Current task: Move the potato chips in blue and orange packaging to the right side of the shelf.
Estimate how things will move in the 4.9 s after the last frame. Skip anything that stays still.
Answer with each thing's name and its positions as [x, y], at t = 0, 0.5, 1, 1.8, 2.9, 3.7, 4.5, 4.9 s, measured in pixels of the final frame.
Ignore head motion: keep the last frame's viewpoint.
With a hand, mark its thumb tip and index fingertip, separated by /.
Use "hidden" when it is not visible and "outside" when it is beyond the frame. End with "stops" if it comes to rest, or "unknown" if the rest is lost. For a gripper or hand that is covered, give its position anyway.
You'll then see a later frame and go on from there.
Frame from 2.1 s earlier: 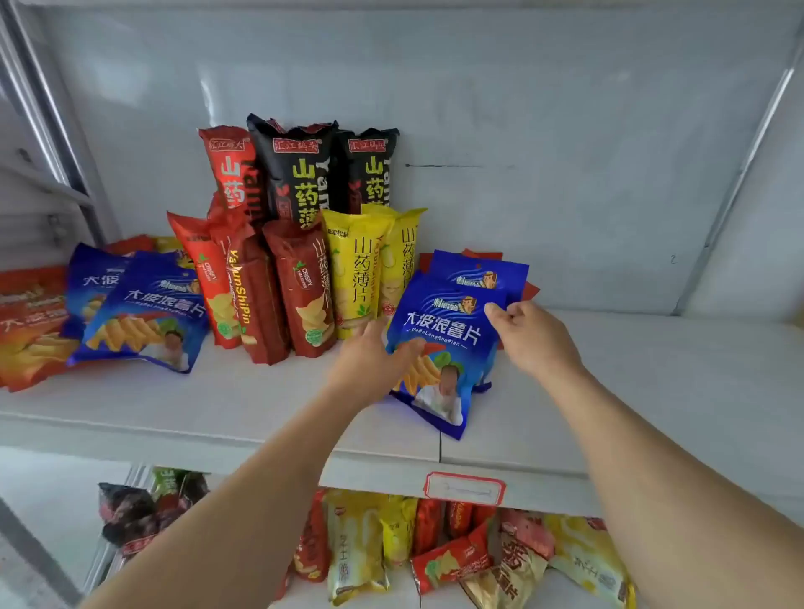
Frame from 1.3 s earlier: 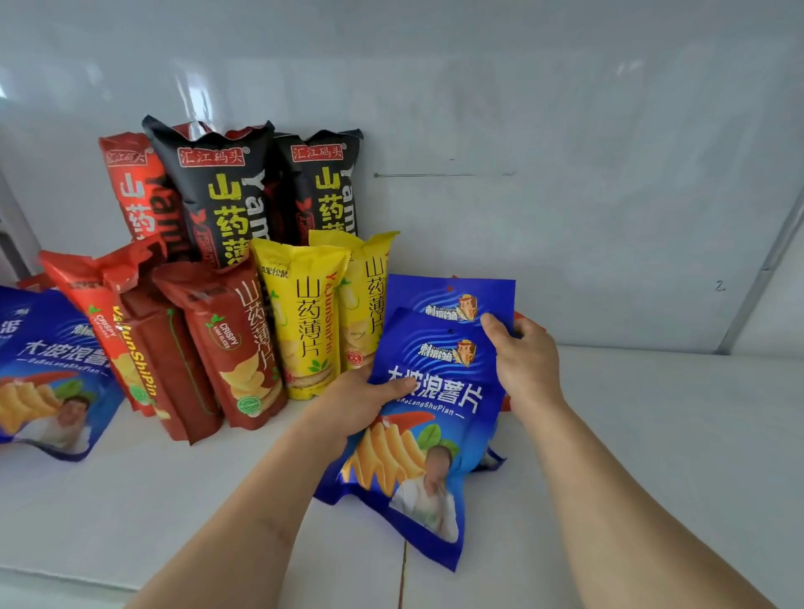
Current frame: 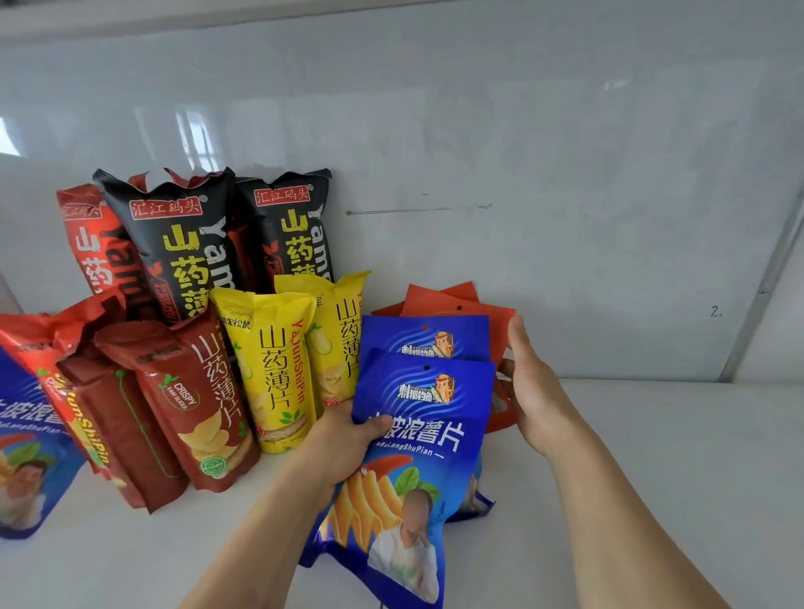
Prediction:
bunch of blue and orange potato chip bags: [417, 439] [420, 436] [423, 433] [420, 436] [453, 435] outside outside outside
left hand: [395, 410]/[388, 414] [401, 403]/[395, 404] [400, 398]/[393, 402] [401, 410]/[390, 413] [428, 404]/[417, 406] [775, 393]/[763, 416] outside [733, 456]/[744, 467]
right hand: [510, 316]/[473, 339] [501, 321]/[481, 333] [508, 315]/[482, 328] [487, 352]/[473, 371] [490, 369]/[483, 359] outside outside outside

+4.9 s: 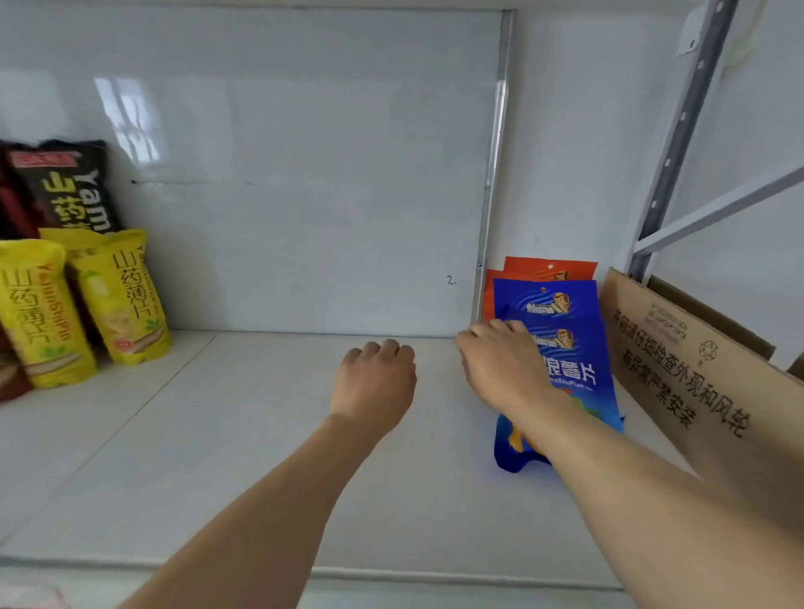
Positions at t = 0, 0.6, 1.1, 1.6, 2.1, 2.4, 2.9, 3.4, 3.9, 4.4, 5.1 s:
left hand: [397, 380]/[392, 385] outside outside outside outside outside outside outside outside outside outside
right hand: [473, 351]/[464, 344] [53, 449]/[76, 447] outside outside outside outside outside outside outside outside outside

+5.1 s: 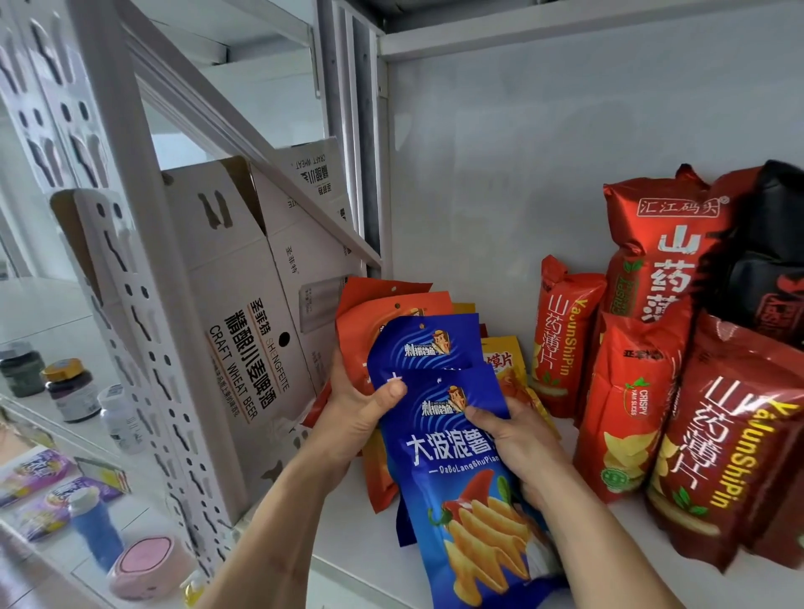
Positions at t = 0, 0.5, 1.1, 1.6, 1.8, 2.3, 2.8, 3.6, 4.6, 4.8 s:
bunch of blue and orange potato chip bags: [446, 439] [443, 443] [479, 507] outside outside hidden hidden outside outside outside
left hand: [415, 388]/[365, 334] [391, 372]/[382, 367] [419, 389]/[420, 382] [651, 557]/[630, 533] outside outside outside outside outside outside
right hand: [460, 405]/[465, 402] [456, 406]/[459, 401] [506, 460]/[497, 444] outside outside unknown

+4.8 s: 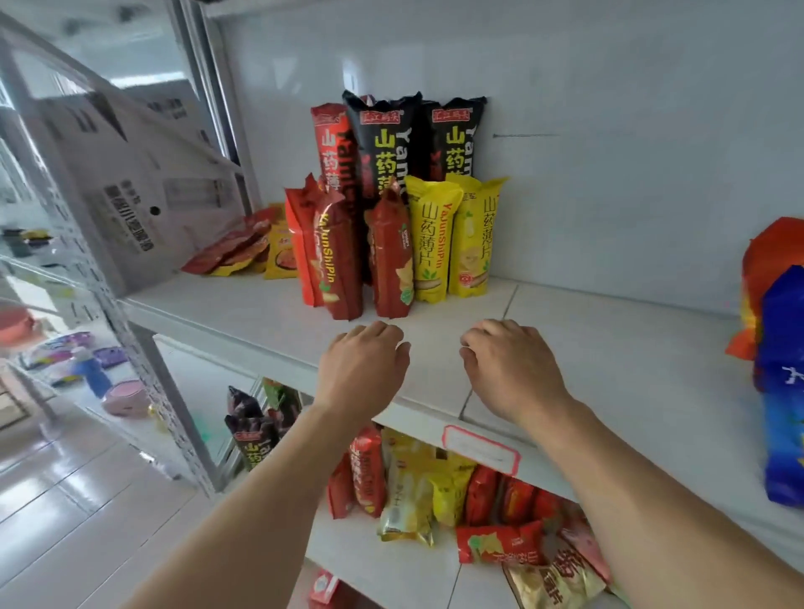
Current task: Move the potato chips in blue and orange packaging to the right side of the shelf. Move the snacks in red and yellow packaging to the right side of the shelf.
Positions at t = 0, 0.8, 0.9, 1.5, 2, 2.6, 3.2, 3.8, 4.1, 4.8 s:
bunch of red and yellow snack packets: [245, 249] [245, 249] [245, 249] [251, 252] [251, 253] [249, 259] [246, 262] [252, 271] [246, 276] [250, 278]
left hand: [402, 339]/[396, 337] [197, 284]/[201, 285] [193, 271]/[196, 271] [222, 242]/[220, 242] [239, 246]/[230, 243] [236, 233]/[231, 230] [235, 237]/[237, 234] [234, 237]/[239, 239] [236, 244]/[243, 250] [237, 255]/[243, 251]
right hand: [464, 341]/[461, 342] [247, 285]/[253, 287] [242, 273]/[249, 271] [247, 233]/[266, 238] [255, 213]/[248, 227] [259, 214]/[259, 233] [246, 210]/[267, 232] [276, 225]/[292, 234] [271, 208]/[295, 223] [297, 230]/[310, 243]

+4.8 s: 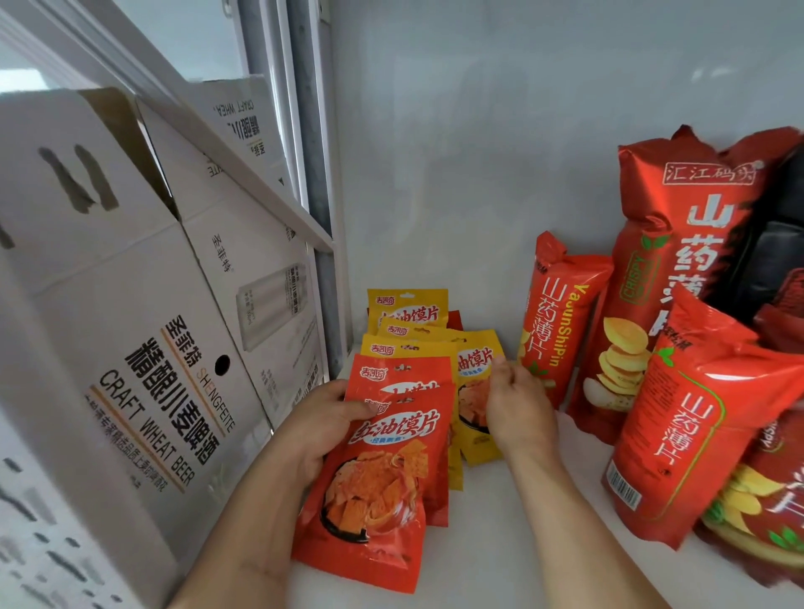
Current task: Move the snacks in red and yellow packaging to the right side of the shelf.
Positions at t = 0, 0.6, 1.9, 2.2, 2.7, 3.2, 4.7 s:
bunch of red and yellow snack packets: [396, 446] [393, 452] [399, 462] [392, 495] outside outside outside
left hand: [383, 414]/[382, 398] [385, 420]/[389, 406] [370, 430]/[364, 428] [358, 453]/[353, 449] outside outside outside
right hand: [503, 354]/[497, 366] [494, 348]/[494, 377] [480, 360]/[472, 371] [483, 368]/[472, 383] [619, 517]/[578, 520] outside outside

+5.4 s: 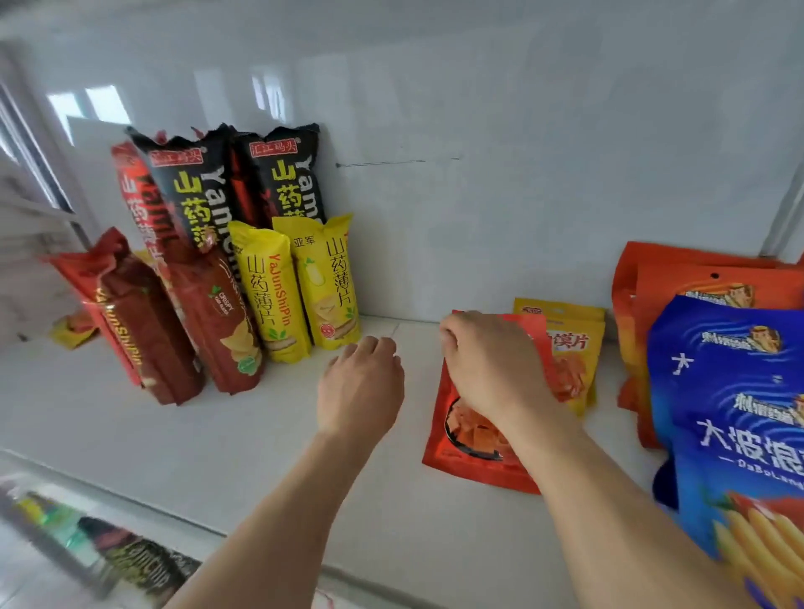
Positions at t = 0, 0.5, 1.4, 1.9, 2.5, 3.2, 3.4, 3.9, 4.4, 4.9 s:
bunch of two yellow snack packets and a red one: [75, 326] [75, 326] [75, 326] [123, 304] [127, 320] [113, 322] [103, 325] [83, 330] [33, 354] outside
left hand: [392, 352]/[388, 348] [118, 421]/[128, 411] outside [85, 287]/[89, 288] [109, 295]/[96, 284] [95, 303]/[102, 294] [89, 307]/[97, 300] [57, 315]/[65, 316] outside outside
right hand: [451, 324]/[452, 340] [179, 413]/[197, 416] [47, 326]/[73, 325] [139, 274]/[147, 294] [159, 264]/[179, 291] [135, 269]/[131, 287] [124, 274]/[123, 289] [123, 285]/[108, 288] [77, 303]/[61, 306] [15, 375]/[40, 375]

